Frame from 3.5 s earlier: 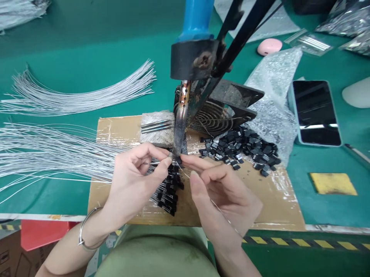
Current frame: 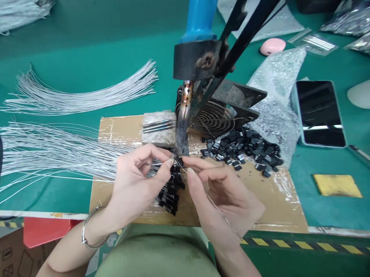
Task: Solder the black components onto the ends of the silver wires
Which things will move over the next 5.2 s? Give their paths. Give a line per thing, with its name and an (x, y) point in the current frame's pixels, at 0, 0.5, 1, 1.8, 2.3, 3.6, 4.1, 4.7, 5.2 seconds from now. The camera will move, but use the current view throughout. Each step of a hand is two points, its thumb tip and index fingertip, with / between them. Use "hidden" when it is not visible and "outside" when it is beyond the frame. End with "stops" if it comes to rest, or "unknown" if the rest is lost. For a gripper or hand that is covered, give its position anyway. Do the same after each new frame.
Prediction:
thin solder wire: (213, 203) (212, 202) (213, 202) (212, 203) hidden (276, 198) (276, 199) (245, 207) (213, 216)
pair of silver wires: hidden hidden hidden hidden hidden (88, 78) (84, 78) (95, 175) (117, 186)
left hand: (173, 162)/(171, 168) (172, 163)/(171, 168) (172, 163)/(173, 168) (170, 164)/(170, 169) (126, 136)/(130, 135) (85, 85)/(93, 86) (84, 85)/(93, 85) (89, 174)/(84, 184) (114, 181)/(106, 191)

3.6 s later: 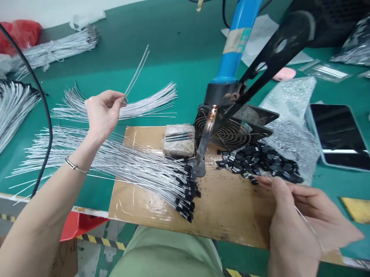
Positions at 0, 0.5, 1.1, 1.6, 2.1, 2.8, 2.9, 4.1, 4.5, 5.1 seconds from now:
thin solder wire: (299, 212) (300, 215) (266, 217) (234, 220) (221, 217) (226, 211) (222, 192) (231, 207) (231, 205) (230, 204)
pair of silver wires: (126, 94) (124, 94) (128, 171) (144, 183) (155, 184) (170, 186) stops
left hand: (123, 99)/(128, 100) (124, 99)/(129, 99) (124, 169)/(119, 177) (142, 178)/(133, 187) (167, 192)/(169, 188) (191, 186)/(189, 198) (189, 184)/(186, 195) (191, 184)/(188, 194) (190, 186)/(189, 197) (188, 186)/(189, 195)
right hand: (271, 175)/(278, 188) (273, 178)/(280, 190) (222, 195)/(216, 203) (197, 197)/(201, 211) (190, 197)/(193, 210) (200, 187)/(195, 201) (233, 182)/(200, 189) (200, 186)/(194, 184) (199, 188)/(194, 190) (200, 186)/(194, 190)

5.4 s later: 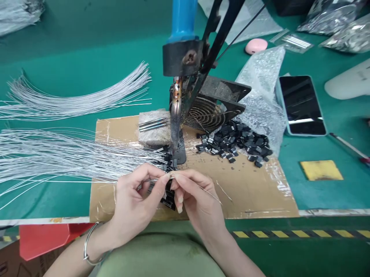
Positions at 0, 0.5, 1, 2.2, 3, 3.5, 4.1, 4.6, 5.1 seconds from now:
thin solder wire: (205, 191) (208, 189) (206, 192) (209, 192) (277, 203) (275, 196) (220, 188) (216, 190) (217, 191)
pair of silver wires: (149, 181) (147, 181) (148, 178) (149, 180) (144, 175) (145, 174) (149, 174) stops
small black component: hidden hidden hidden hidden (236, 158) (236, 161) (178, 164) (174, 167) (175, 168)
left hand: (165, 177)/(168, 185) (166, 175)/(166, 188) (164, 174)/(164, 182) (164, 177)/(167, 183) (161, 171)/(162, 173) (160, 171)/(162, 176) (164, 170)/(164, 177) (170, 171)/(171, 178) (171, 170)/(171, 179)
right hand: (176, 177)/(173, 180) (187, 172)/(172, 171) (174, 177)/(171, 177) (178, 178)/(174, 181) (237, 159)/(241, 156) (233, 162)/(240, 162) (182, 167)/(180, 162) (177, 168)/(175, 164) (179, 168)/(175, 165)

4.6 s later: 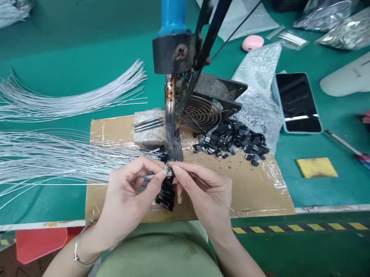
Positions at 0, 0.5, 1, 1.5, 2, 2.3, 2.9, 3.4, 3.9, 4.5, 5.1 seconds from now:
thin solder wire: (212, 192) (213, 192) (201, 182) (216, 196) (210, 189) (210, 189) (209, 188) (209, 189) (208, 191) stops
pair of silver wires: (146, 176) (146, 176) (148, 167) (149, 161) stops
small black component: (169, 168) (170, 169) (171, 163) (172, 157) stops
left hand: (166, 173)/(167, 180) (167, 171)/(167, 180) (167, 164)/(164, 170) (167, 157)/(164, 163) (165, 155)/(163, 160) (165, 155)/(164, 160) (165, 154)/(164, 160) (166, 156)/(164, 161) stops
right hand: (173, 169)/(170, 165) (175, 169)/(170, 166) (207, 170)/(203, 191) (186, 167)/(190, 179) (186, 164)/(192, 178) (186, 164)/(191, 178) (184, 165)/(190, 178) (183, 164)/(189, 177) (182, 167)/(186, 177) stops

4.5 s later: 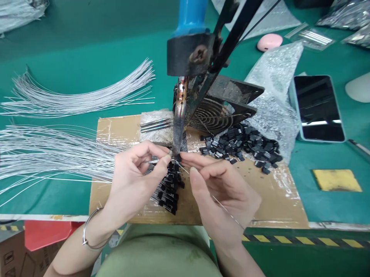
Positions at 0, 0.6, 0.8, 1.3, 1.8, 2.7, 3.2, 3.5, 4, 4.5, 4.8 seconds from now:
thin solder wire: (214, 199) (213, 197) (213, 197) (211, 198) (211, 197) (211, 197) (211, 197) (212, 197) (210, 198) (208, 199) (207, 201)
right hand: (189, 171)/(193, 184) (189, 170)/(193, 184) (190, 170)/(194, 183) (188, 170)/(192, 183) (189, 170)/(192, 183) (187, 171)/(190, 183) (188, 171)/(191, 184) (189, 172)/(193, 184) (186, 171)/(190, 183) (184, 173)/(186, 182) (182, 174)/(185, 182)

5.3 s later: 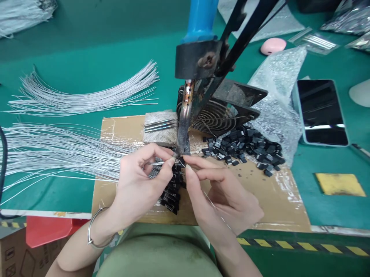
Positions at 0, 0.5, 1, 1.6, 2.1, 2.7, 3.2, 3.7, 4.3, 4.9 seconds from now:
thin solder wire: (209, 200) (209, 200) (208, 200) (208, 200) (208, 200) (220, 200) (308, 212) (303, 210) (293, 204) (289, 205)
pair of silver wires: (157, 163) (157, 164) (157, 164) (157, 163) (157, 163) (148, 164) hidden hidden hidden hidden
small black component: (180, 160) (180, 160) (180, 161) (180, 160) (180, 160) (171, 160) hidden hidden hidden hidden
single silver wire: hidden hidden hidden hidden hidden hidden (120, 105) (102, 84) (92, 77) (114, 114)
left hand: (175, 160)/(175, 167) (174, 160)/(173, 166) (174, 161)/(174, 167) (172, 160)/(174, 167) (172, 161)/(174, 167) (162, 162)/(164, 166) (118, 112)/(124, 111) (99, 90)/(101, 87) (99, 79)/(92, 84) (113, 114)/(115, 118)
right hand: (186, 173)/(188, 180) (185, 173)/(188, 180) (184, 173)/(187, 178) (184, 171)/(188, 176) (184, 171)/(187, 177) (239, 161)/(237, 165) (327, 170)/(260, 157) (309, 167)/(257, 163) (285, 164)/(248, 165) (274, 163)/(246, 166)

